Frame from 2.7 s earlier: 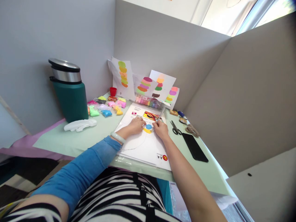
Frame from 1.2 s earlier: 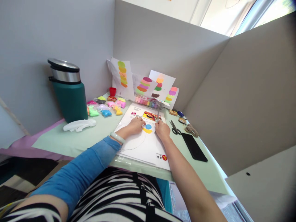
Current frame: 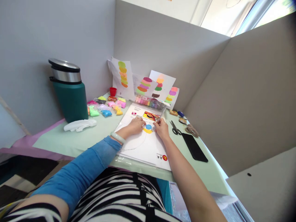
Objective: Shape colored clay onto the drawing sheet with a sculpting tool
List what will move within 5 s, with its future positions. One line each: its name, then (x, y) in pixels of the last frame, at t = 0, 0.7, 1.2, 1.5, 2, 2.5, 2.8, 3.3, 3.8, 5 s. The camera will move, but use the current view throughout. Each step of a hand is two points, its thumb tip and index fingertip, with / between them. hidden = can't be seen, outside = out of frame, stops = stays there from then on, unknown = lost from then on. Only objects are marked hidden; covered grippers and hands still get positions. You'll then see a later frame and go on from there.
metal sculpting tool: (161, 115) (162, 115) (162, 114) (161, 114) (158, 116) (150, 112) (156, 114) (164, 118) (168, 119) (165, 119)
left hand: (142, 127)/(146, 125) (142, 127)/(146, 125) (142, 126)/(146, 125) (144, 121)/(146, 123) (151, 124)/(150, 126) (143, 120)/(143, 124) (145, 121)/(146, 125) (148, 123)/(145, 128) (147, 127)/(147, 122) (147, 132)/(145, 125)
right hand: (155, 123)/(157, 123) (155, 122)/(156, 123) (155, 121)/(156, 122) (154, 120)/(154, 120) (153, 120)/(149, 120) (159, 123)/(157, 123) (153, 120)/(151, 120) (152, 120)/(150, 120) (158, 119)/(156, 121) (156, 123)/(154, 124)

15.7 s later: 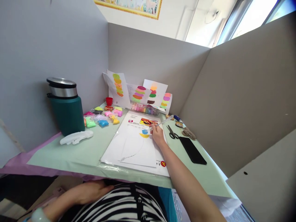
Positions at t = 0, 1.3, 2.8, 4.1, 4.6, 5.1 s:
metal sculpting tool: (160, 123) (133, 116) (132, 116) (150, 129) (151, 122) (152, 116)
left hand: (114, 184)/(108, 194) (142, 122)/(142, 124) (139, 126)/(140, 126) (154, 133)/(151, 141) (139, 126)/(139, 127) (138, 130)/(139, 129)
right hand: (153, 124)/(150, 127) (150, 127)/(149, 130) (149, 132)/(149, 132) (149, 128)/(148, 121) unknown

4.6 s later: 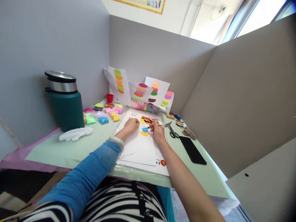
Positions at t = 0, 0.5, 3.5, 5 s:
metal sculpting tool: (151, 120) (153, 114) (143, 115) (142, 117)

